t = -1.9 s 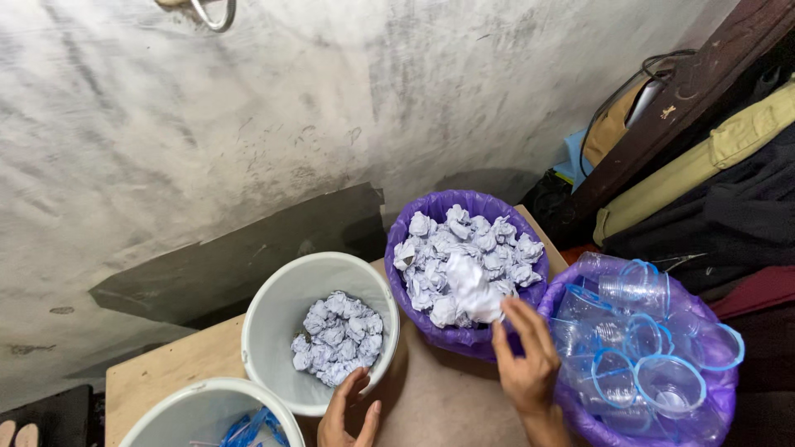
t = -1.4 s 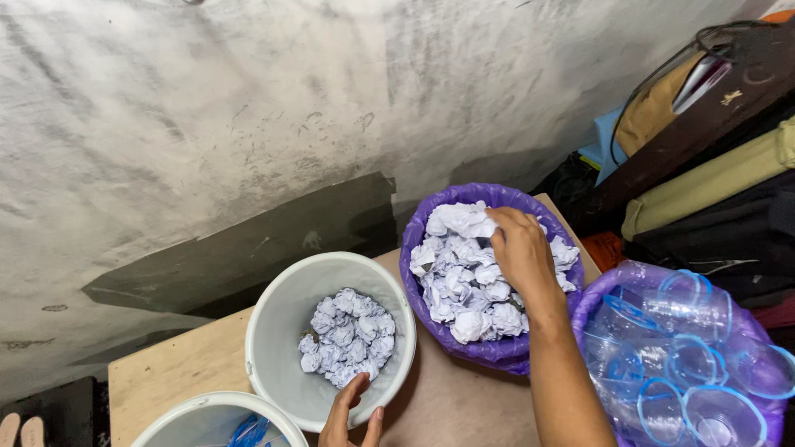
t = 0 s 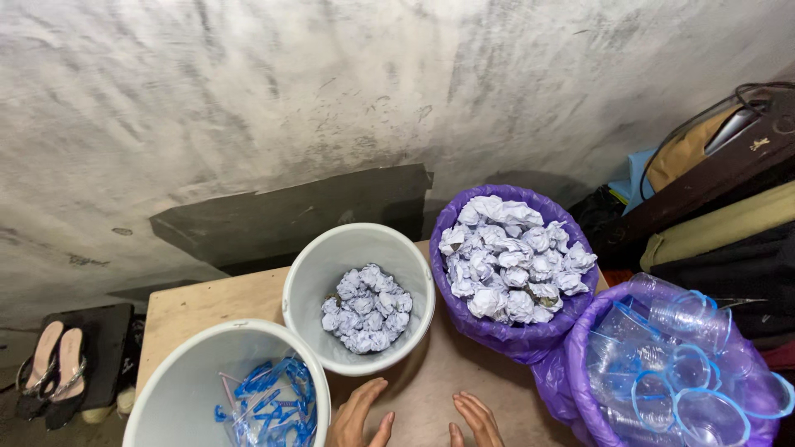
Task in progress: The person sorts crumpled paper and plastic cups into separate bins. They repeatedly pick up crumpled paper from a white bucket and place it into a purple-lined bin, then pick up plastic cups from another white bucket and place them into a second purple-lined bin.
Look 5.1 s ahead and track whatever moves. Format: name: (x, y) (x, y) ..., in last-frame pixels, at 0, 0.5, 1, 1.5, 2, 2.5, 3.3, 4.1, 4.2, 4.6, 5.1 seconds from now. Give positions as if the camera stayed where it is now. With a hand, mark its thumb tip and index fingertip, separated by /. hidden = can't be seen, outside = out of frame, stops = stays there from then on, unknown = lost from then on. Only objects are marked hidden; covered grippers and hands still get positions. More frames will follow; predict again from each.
clear plastic cup with blue rim: hidden hidden hidden hidden hidden hidden (292, 404) (267, 408) (263, 409) (258, 415) (262, 418)
left hand: (390, 417)/(382, 384) (376, 422)/(368, 389) (325, 434)/(312, 404) outside/(239, 423) (235, 436)/(224, 411) (232, 428)/(227, 407) (231, 430)/(227, 409) (245, 435)/(234, 404) (246, 436)/(236, 403) (242, 440)/(236, 409) outside/(235, 422)
right hand: (453, 419)/(459, 400) (437, 414)/(441, 393) (389, 423)/(390, 397) (310, 428)/(302, 408) (275, 407)/(271, 382) (311, 401)/(309, 382) (308, 413)/(301, 386) (289, 417)/(277, 389) (284, 418)/(273, 389) (275, 427)/(266, 393) (306, 446)/(307, 411)

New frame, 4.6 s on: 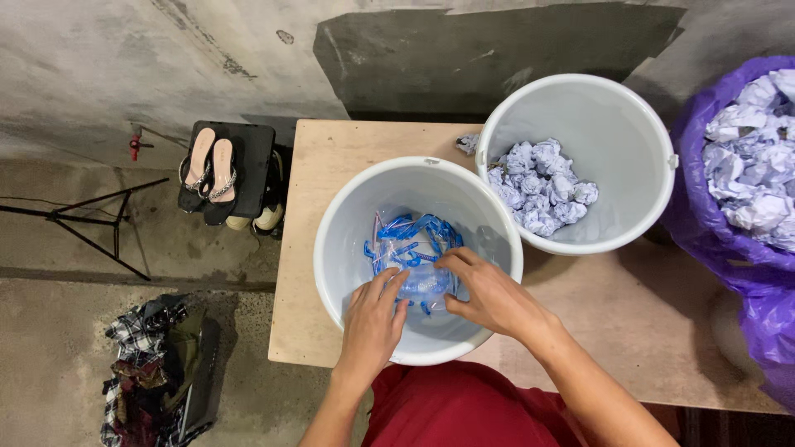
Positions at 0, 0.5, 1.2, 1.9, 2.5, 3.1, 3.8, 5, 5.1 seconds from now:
clear plastic cup with blue rim: (429, 284) (440, 287) (509, 319) (600, 346) (702, 366) outside outside outside outside
left hand: (407, 302)/(405, 271) (422, 315)/(416, 283) (495, 351)/(497, 317) (592, 382)/(607, 349) (720, 406)/(744, 373) outside outside outside outside
right hand: (447, 301)/(439, 265) (490, 330)/(500, 296) (558, 366)/(567, 354) (664, 409)/(678, 398) (784, 437)/outside outside outside outside outside

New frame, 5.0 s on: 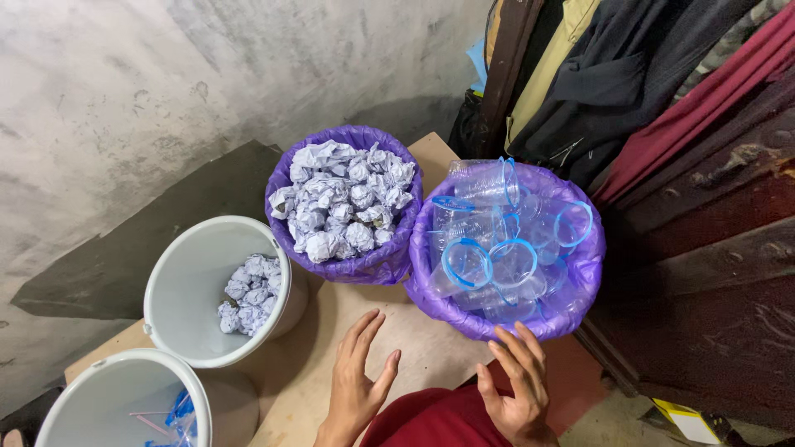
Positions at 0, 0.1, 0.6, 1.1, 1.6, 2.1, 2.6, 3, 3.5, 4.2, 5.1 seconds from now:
crumpled white paper ball: hidden hidden hidden hidden hidden hidden hidden hidden (261, 255) (261, 279) (302, 310)
left hand: (397, 355)/(381, 317) (390, 363)/(374, 323) (336, 391)/(320, 353) (257, 412)/(237, 381) (210, 399)/(189, 373) (190, 332)/(174, 310) (205, 313)/(196, 293) (208, 309)/(199, 291) (213, 311)/(202, 292) (278, 314)/(280, 310) (254, 301)/(262, 289)
right hand: (481, 362)/(494, 342) (470, 369)/(485, 347) (413, 393)/(425, 367) (341, 393)/(341, 367) (278, 379)/(270, 352) (241, 310)/(233, 285) (284, 267)/(287, 267) (291, 272)/(293, 272) (266, 261)/(260, 254) (270, 292)/(266, 266) (311, 328)/(311, 299)

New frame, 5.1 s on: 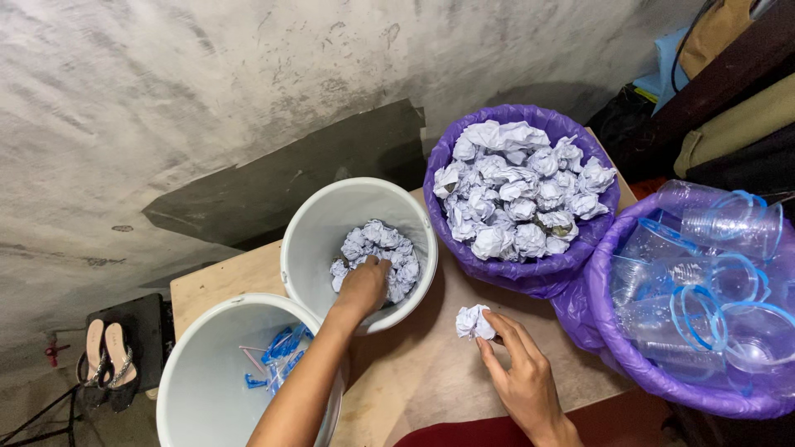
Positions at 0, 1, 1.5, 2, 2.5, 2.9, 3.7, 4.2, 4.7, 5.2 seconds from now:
crumpled white paper ball: (473, 322) (502, 374) (549, 292) (528, 226) (524, 230) (535, 248) (536, 252) (574, 219) (545, 162) (531, 160)
crumpled white paper ball: hidden (400, 379) (430, 370) (435, 369) (437, 365) (446, 347) (477, 186) (468, 181) (451, 181) (451, 181)
left hand: (379, 281)/(385, 268) (402, 407)/(399, 368) (433, 397)/(432, 362) (438, 396)/(438, 359) (443, 394)/(441, 355) (452, 374)/(451, 335) (480, 208)/(477, 172) (484, 181)/(470, 143) (466, 199)/(451, 161) (444, 274)/(434, 237)
right hand: (482, 345)/(488, 313) (510, 397)/(519, 366) (561, 312)/(580, 293) (531, 243)/(553, 218) (528, 256)/(551, 228) (534, 265)/(559, 238) (538, 275)/(555, 248) (565, 239)/(594, 218) (548, 167)/(564, 145) (527, 259)/(555, 230)

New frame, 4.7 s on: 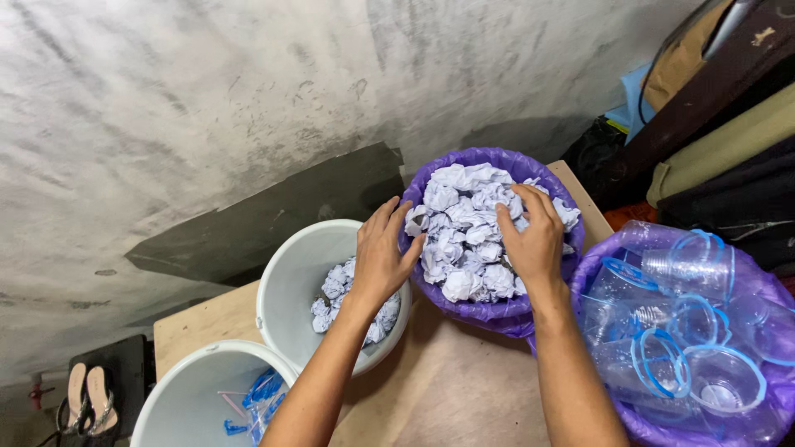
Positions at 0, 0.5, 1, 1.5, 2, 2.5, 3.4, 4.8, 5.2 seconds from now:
left hand: (422, 238)/(407, 201) (400, 313)/(389, 277) (358, 422)/(340, 389) (350, 435)/(332, 402) (324, 423)/(305, 392) (315, 409)/(299, 380) (297, 351)/(286, 327) (357, 310)/(361, 303) (354, 313)/(355, 302)
right hand: (500, 206)/(513, 185) (478, 298)/(503, 270) (439, 422)/(447, 390) (419, 428)/(425, 400) (366, 361)/(365, 335) (358, 295)/(353, 283) (356, 294)/(359, 280) (418, 389)/(426, 353) (426, 393)/(434, 357)

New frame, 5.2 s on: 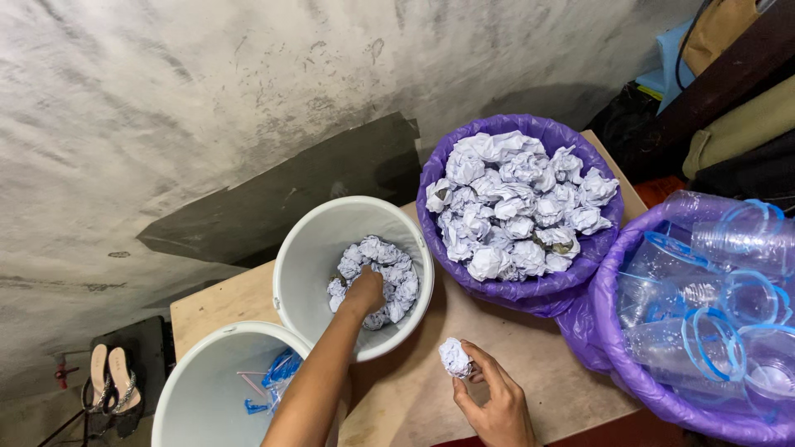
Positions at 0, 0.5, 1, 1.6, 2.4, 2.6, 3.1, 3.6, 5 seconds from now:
crumpled white paper ball: (456, 359) (464, 373) (477, 393) (535, 385) (589, 259) (578, 212) (563, 134) (547, 133) (547, 133)
crumpled white paper ball: hidden (373, 309) (374, 411) (424, 393) (457, 324) (460, 313) (453, 285) (461, 257) hidden
left hand: (374, 297)/(374, 285) (374, 327)/(368, 293) (373, 421)/(367, 394) (418, 413)/(418, 383) (451, 350)/(447, 311) (451, 334)/(452, 297) (444, 311)/(445, 272) (454, 284)/(454, 244) (428, 268)/(410, 224)
right hand: (457, 380)/(466, 343) (471, 395)/(472, 352) (486, 411)/(481, 379) (531, 403)/(545, 373) (580, 279)/(598, 250) (572, 228)/(599, 201) (558, 143)/(572, 127) (579, 163)/(584, 147) (527, 349)/(540, 312)

